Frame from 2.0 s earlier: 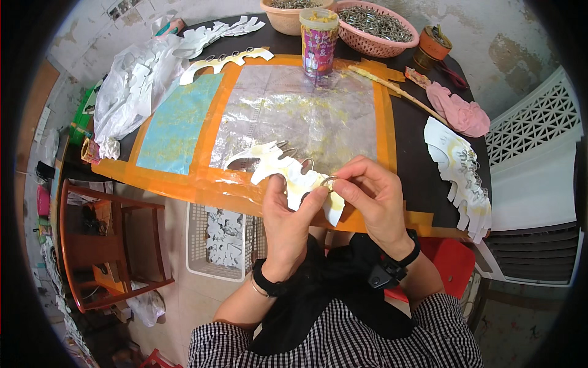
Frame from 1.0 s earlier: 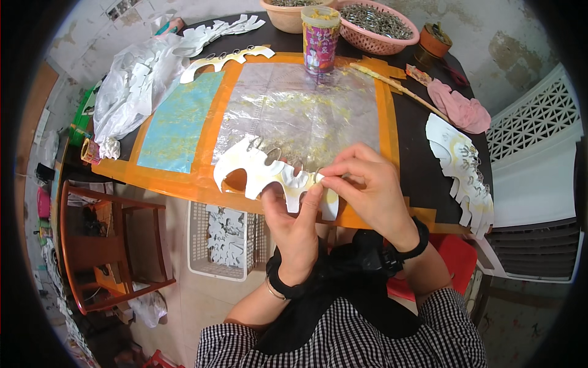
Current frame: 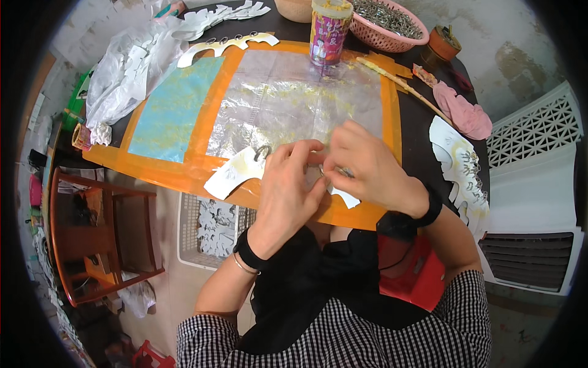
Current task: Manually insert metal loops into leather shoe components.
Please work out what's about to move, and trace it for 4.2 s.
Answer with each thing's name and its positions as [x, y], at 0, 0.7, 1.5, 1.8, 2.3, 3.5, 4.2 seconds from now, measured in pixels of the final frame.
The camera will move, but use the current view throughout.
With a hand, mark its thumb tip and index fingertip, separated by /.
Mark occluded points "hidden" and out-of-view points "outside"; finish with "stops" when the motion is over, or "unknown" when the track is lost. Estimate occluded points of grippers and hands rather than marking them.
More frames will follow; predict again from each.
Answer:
left hand: [320, 180]/[320, 143] [322, 181]/[323, 175] [322, 182]/[325, 175] [320, 182]/[325, 174] [319, 183]/[323, 174] [322, 184]/[324, 176] [314, 190]/[324, 180]
right hand: [332, 175]/[337, 171] [339, 173]/[333, 168] [353, 176]/[351, 169] [340, 174]/[336, 168] [339, 175]/[336, 167] [339, 177]/[343, 168] [348, 181]/[358, 178]

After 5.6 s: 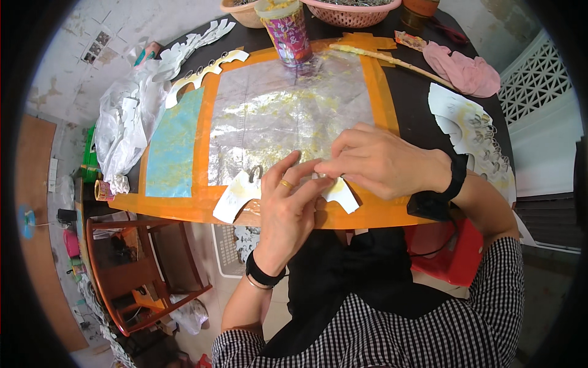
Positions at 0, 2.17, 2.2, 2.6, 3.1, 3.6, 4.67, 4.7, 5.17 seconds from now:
white scalloped leather piece with loops: [257, 188] [314, 193] [314, 193] [315, 192] [328, 189] [253, 186] stops
left hand: [311, 197]/[329, 179] [288, 208]/[307, 186] [288, 210]/[306, 187] [291, 214]/[307, 197] [307, 210]/[324, 184] [313, 207]/[329, 179] [315, 190]/[317, 181] [314, 189]/[317, 182] [313, 197]/[316, 185]
right hand: [351, 175]/[326, 167] [348, 194]/[348, 190] [348, 194]/[348, 190] [347, 190]/[342, 189] [346, 173]/[341, 173] [343, 174]/[338, 171] [332, 187]/[334, 177] [332, 188]/[334, 177] [337, 186]/[337, 182]

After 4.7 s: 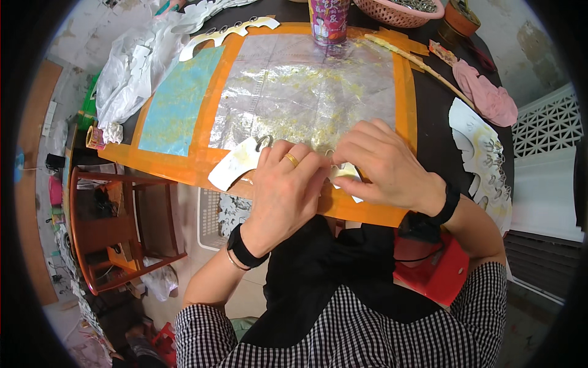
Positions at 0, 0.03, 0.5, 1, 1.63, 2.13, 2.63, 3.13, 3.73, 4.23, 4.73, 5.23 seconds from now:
white scalloped leather piece with loops: [254, 156] [254, 156] [254, 155] [250, 158] [296, 172] [297, 172] [306, 175] [279, 175] [292, 217] [302, 222] [288, 233] [306, 245]
small metal loop: [330, 156] [330, 156] [329, 158] [332, 165] [333, 164] [334, 165] [332, 161] [327, 184] [331, 246] [350, 244] [334, 246] [323, 266]
left hand: [320, 173]/[326, 165] [320, 173]/[325, 165] [316, 180]/[324, 169] [309, 195]/[323, 177] [338, 224]/[332, 183] [342, 225]/[331, 185] [322, 194]/[310, 165] [315, 239]/[306, 214] [313, 235]/[328, 238] [308, 237]/[332, 241] [320, 246]/[321, 237] [314, 253]/[322, 255]
right hand: [339, 174]/[344, 164] [339, 175]/[344, 164] [344, 174]/[346, 170] [351, 191]/[355, 187] [360, 198]/[353, 179] [363, 196]/[356, 179] [346, 176]/[342, 153] [334, 198]/[335, 177] [334, 251]/[337, 240] [346, 250]/[355, 233] [333, 263]/[340, 244] [326, 274]/[336, 267]

